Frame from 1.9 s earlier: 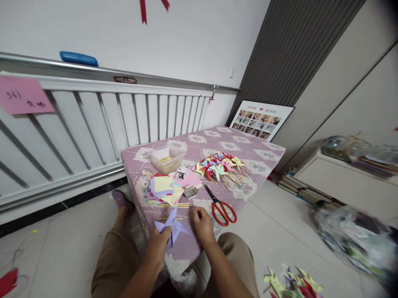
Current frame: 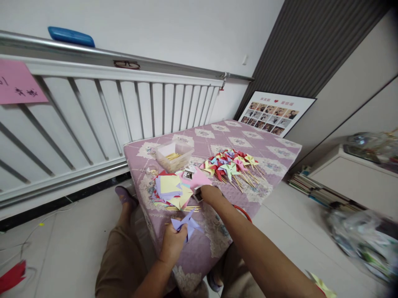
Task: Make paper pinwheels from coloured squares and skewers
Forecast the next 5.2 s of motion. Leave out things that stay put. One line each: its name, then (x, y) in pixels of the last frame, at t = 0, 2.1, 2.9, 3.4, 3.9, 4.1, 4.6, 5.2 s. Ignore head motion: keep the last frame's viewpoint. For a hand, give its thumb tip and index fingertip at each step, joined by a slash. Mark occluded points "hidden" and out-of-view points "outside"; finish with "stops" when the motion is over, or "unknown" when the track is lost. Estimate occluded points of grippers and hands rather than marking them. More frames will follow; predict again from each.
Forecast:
purple paper pinwheel: (187, 224) (187, 225) (187, 221) (205, 222) (208, 216) (204, 214) (202, 217) (202, 218)
left hand: (186, 224)/(185, 230) (187, 224)/(187, 228) (185, 223)/(186, 225) (202, 221)/(203, 226) unknown

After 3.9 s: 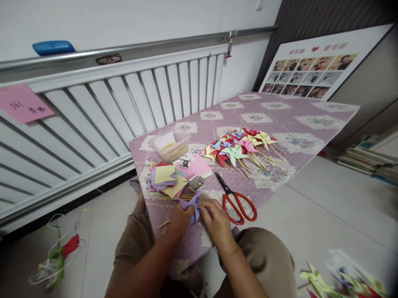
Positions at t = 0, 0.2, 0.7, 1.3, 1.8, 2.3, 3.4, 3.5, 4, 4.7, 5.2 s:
purple paper pinwheel: (193, 204) (191, 202) (190, 206) (190, 206) (190, 206) (191, 207) (195, 213) stops
right hand: (203, 205)/(200, 207) (196, 206)/(193, 208) (195, 208)/(193, 209) (195, 208)/(194, 210) (195, 209)/(194, 212) (196, 209)/(196, 213) (197, 212)/(198, 217) (197, 213)/(199, 217) stops

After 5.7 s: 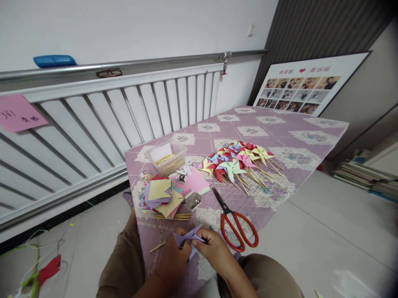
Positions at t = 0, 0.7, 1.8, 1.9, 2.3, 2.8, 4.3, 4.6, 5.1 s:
purple paper pinwheel: (189, 238) (189, 237) (189, 236) (188, 237) (189, 235) (189, 235) (137, 224) (146, 224) (168, 223)
wooden skewer: (159, 247) (159, 247) (159, 247) (159, 247) (159, 247) (159, 247) (165, 234) (174, 231) (191, 231)
left hand: (187, 241)/(190, 243) (186, 241)/(190, 240) (186, 240)/(189, 240) (186, 240)/(189, 241) (187, 238)/(189, 238) (187, 237)/(189, 239) (139, 228)/(137, 226) (151, 226)/(147, 217) (170, 227)/(166, 223)
right hand: (192, 240)/(198, 247) (192, 238)/(195, 245) (191, 238)/(194, 246) (191, 238)/(194, 246) (191, 235)/(192, 241) (191, 234)/(190, 239) (176, 235)/(174, 237) (185, 232)/(183, 233) (193, 233)/(194, 231)

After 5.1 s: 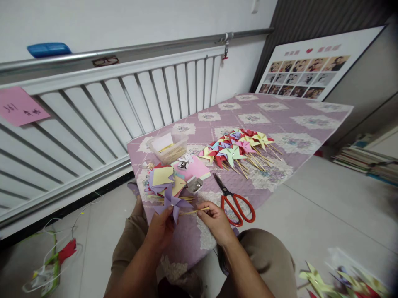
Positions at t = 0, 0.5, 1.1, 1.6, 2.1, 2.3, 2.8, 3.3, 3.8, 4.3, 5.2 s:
purple paper pinwheel: (173, 203) (176, 203) (187, 206) (192, 203) (201, 212) (203, 212) (203, 213) (202, 210) (201, 207) (200, 201) (202, 198)
wooden skewer: (195, 211) (202, 210) (203, 204) (203, 205) (206, 209) (207, 209) (207, 208) (205, 207) (206, 205) hidden hidden
left hand: (175, 205)/(172, 203) (180, 207)/(176, 208) (189, 207)/(188, 202) (197, 207)/(199, 204) (202, 209)/(199, 210) (203, 209)/(201, 210) (202, 211)/(202, 210) (203, 208)/(202, 207) (204, 205)/(202, 204) (204, 203)/(202, 202) (206, 200)/(202, 197)
right hand: (196, 211)/(197, 210) (201, 206)/(202, 210) (203, 204)/(201, 210) (203, 206)/(203, 214) (206, 208)/(205, 217) (207, 209)/(207, 217) (209, 209)/(207, 218) (205, 210)/(207, 219) (206, 208)/(206, 216) (206, 206)/(208, 214) (207, 204)/(206, 210)

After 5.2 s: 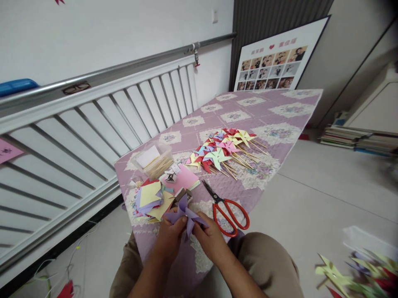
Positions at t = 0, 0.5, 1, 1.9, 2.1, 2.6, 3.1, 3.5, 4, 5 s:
purple paper pinwheel: (185, 214) (185, 215) (182, 216) (182, 215) (182, 216) (182, 228) (180, 223) stops
wooden skewer: hidden hidden hidden hidden hidden (185, 223) (189, 220) (193, 218) (198, 215) (195, 217)
right hand: (190, 220)/(191, 227) (190, 220)/(191, 228) (189, 222)/(190, 230) (191, 224)/(188, 226) (191, 224)/(187, 225) (186, 227)/(184, 228) (184, 227)/(183, 228) (189, 222)/(185, 223) (187, 218)/(187, 218) (185, 220)/(184, 221)

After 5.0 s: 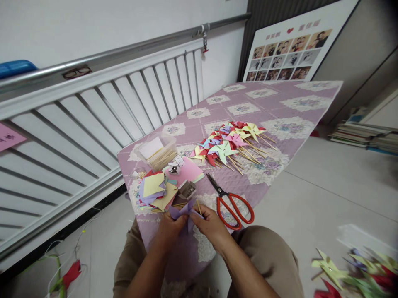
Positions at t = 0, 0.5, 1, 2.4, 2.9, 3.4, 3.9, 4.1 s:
purple paper pinwheel: (185, 213) (164, 221) (139, 231) (131, 250) (127, 242) (128, 254) outside outside
wooden skewer: (200, 209) (196, 222) (179, 239) hidden (155, 255) (150, 258) (112, 288) (112, 289)
right hand: (190, 212)/(188, 213) (191, 212)/(188, 205) (172, 230)/(183, 228) (147, 260)/(149, 271) (160, 260)/(157, 262) (155, 256)/(159, 260) outside outside

